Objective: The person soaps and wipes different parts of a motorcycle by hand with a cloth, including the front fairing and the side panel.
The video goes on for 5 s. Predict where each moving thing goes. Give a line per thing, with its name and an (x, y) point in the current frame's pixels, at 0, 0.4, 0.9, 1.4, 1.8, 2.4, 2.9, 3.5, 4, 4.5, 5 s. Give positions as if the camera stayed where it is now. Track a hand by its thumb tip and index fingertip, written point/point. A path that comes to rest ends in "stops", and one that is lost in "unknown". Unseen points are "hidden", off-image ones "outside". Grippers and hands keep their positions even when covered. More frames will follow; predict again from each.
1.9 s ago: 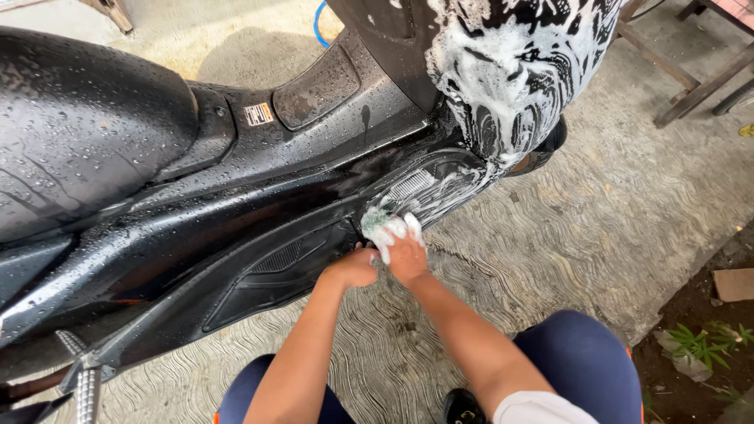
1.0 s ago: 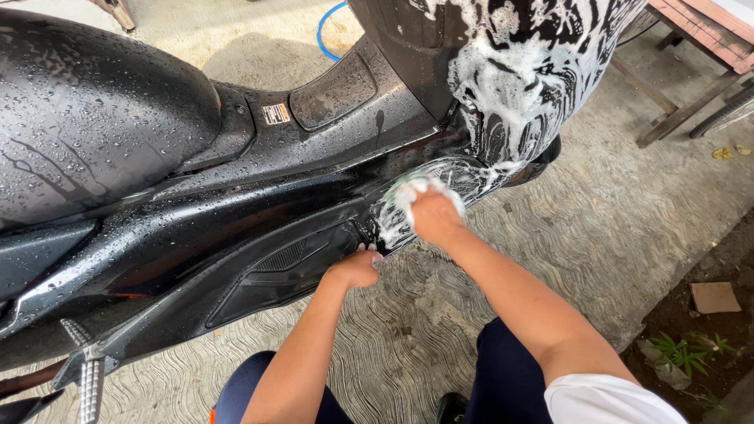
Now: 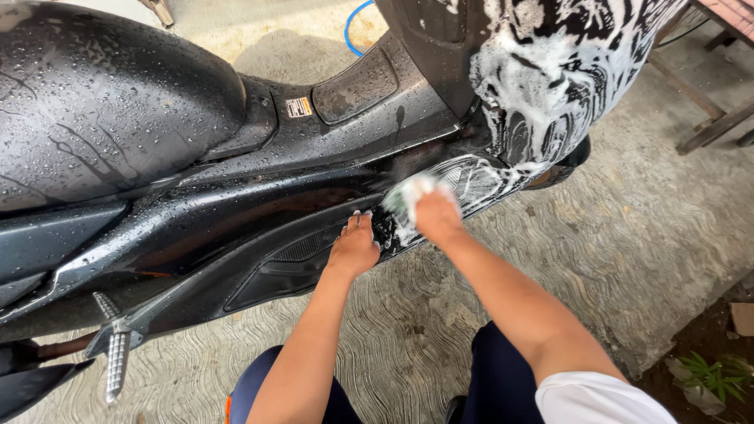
soapy green cloth: (415, 193) (408, 195) (463, 174) (439, 180) (496, 168) (477, 173) (426, 199) (404, 222) (405, 218) (398, 223) (395, 224)
left hand: (374, 244)/(366, 212) (374, 250)/(366, 216) (376, 259)/(362, 224) (389, 246)/(392, 212) (412, 247)/(420, 211) (405, 247)/(405, 209) (382, 269)/(374, 240) (367, 273)/(367, 252) (362, 255)/(364, 244) (359, 253)/(357, 245) (358, 254)/(358, 247)
right hand: (426, 212)/(424, 207) (409, 209)/(404, 190) (447, 185)/(460, 178) (446, 193)/(435, 181) (497, 185)/(498, 178) (460, 184)/(465, 180) (410, 210)/(415, 201) (397, 239)/(396, 232) (399, 232)/(399, 227) (388, 233)/(390, 224) (388, 232)/(381, 217)

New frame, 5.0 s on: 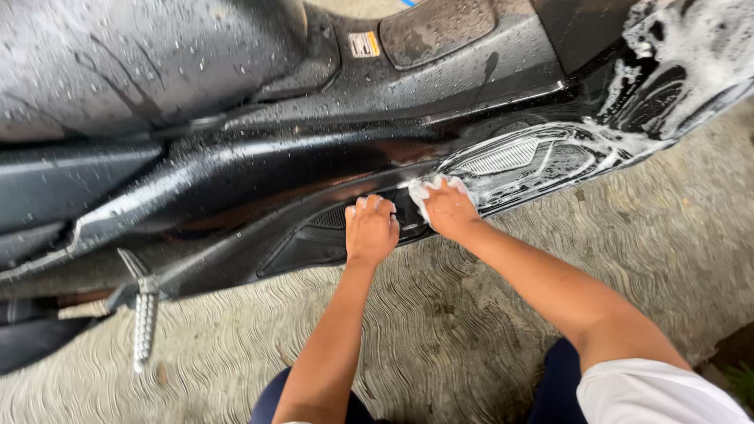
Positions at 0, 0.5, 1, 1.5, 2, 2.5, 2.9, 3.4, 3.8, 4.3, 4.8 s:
soapy green cloth: (434, 192) (418, 199) (409, 210) (439, 186) (438, 220) (434, 204) (444, 190) (477, 207) (364, 241) (426, 226) (374, 216)
left hand: (393, 221)/(393, 213) (395, 230)/(386, 213) (391, 232)/(381, 212) (384, 234)/(373, 216) (385, 237)/(375, 225) (376, 242)/(375, 235) (385, 233)/(380, 225) (392, 232)/(385, 228) (338, 251)/(331, 251) (392, 237)/(390, 235) (348, 246)/(339, 241)
right hand: (425, 200)/(419, 183) (424, 216)/(417, 209) (405, 223)/(406, 220) (435, 206)/(432, 195) (439, 238)/(422, 218) (425, 223)/(419, 213) (437, 210)/(442, 207) (461, 231)/(456, 223) (365, 263)/(350, 251) (423, 247)/(413, 227) (380, 237)/(365, 225)

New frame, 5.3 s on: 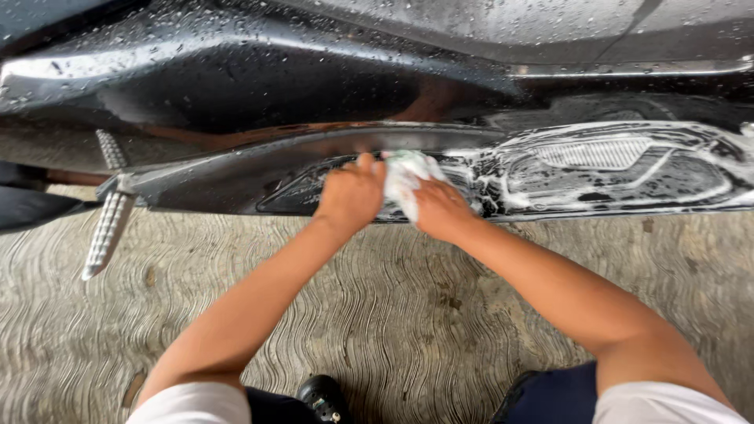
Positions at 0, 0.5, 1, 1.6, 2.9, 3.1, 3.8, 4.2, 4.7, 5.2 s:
soapy green cloth: (408, 178) (428, 176) (383, 175) (387, 191) (386, 179) (380, 195) (351, 197) (348, 194) (393, 205) (384, 205)
left hand: (372, 183)/(368, 177) (395, 201)/(398, 189) (354, 198)/(350, 193) (335, 213)/(337, 202) (339, 219)/(335, 204) (340, 219)/(333, 203) (327, 228)/(324, 211) (320, 232)/(315, 217) (317, 233)/(310, 214) (311, 233)/(321, 205)
right hand: (411, 204)/(404, 189) (421, 191)/(418, 176) (386, 194)/(374, 180) (401, 203)/(386, 194) (396, 201)/(384, 193) (398, 213)/(389, 207) (368, 205)/(370, 203) (358, 207)/(353, 192) (388, 223)/(382, 208) (384, 227)/(361, 216)

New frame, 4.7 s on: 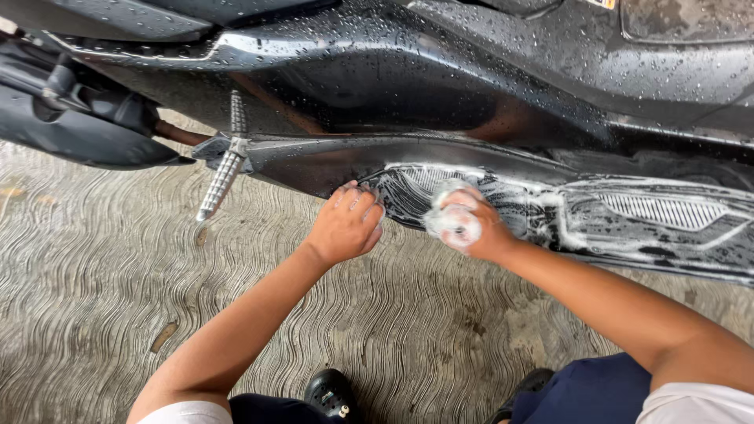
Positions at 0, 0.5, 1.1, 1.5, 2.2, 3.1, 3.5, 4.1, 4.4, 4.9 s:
soapy green cloth: (452, 217) (442, 215) (400, 195) (481, 213) (305, 183) (427, 234) (396, 219) (520, 251) (480, 237) (462, 195)
left hand: (378, 225)/(378, 206) (373, 223)/(390, 200) (367, 236)/(373, 222) (440, 250)/(453, 229) (280, 209)/(277, 200) (382, 227)/(394, 233) (370, 196)/(392, 204) (428, 232)/(444, 238) (439, 230)/(449, 243) (421, 208)/(423, 196)
right hand: (443, 233)/(441, 217) (437, 236)/(419, 220) (395, 233)/(391, 207) (465, 248)/(474, 209) (310, 212)/(287, 196) (433, 252)/(421, 244) (399, 239)/(386, 223) (520, 267)/(506, 259) (464, 261)/(458, 252) (466, 222)/(467, 191)

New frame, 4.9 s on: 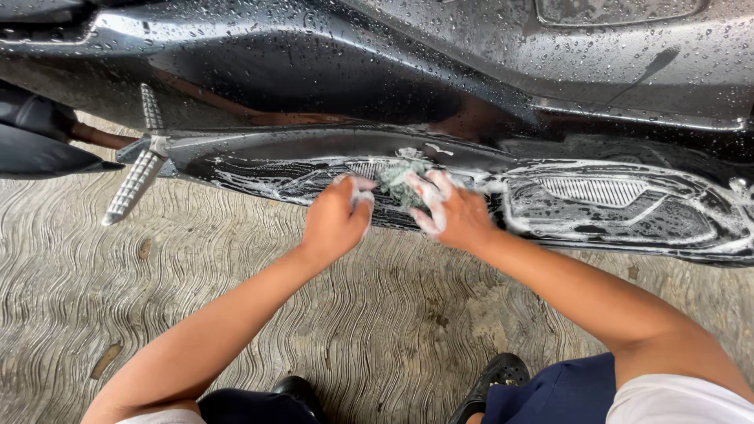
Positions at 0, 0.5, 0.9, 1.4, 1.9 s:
soapy green cloth: (409, 184) (319, 175) (264, 162) (257, 166) (253, 189)
left hand: (366, 200)/(369, 188) (313, 200)/(300, 181) (270, 187)/(249, 164) (209, 178)/(219, 172) (102, 166)/(142, 163)
right hand: (416, 211)/(413, 179) (327, 183)/(315, 173) (277, 184)/(269, 163) (277, 184)/(271, 148) (265, 198)/(250, 171)

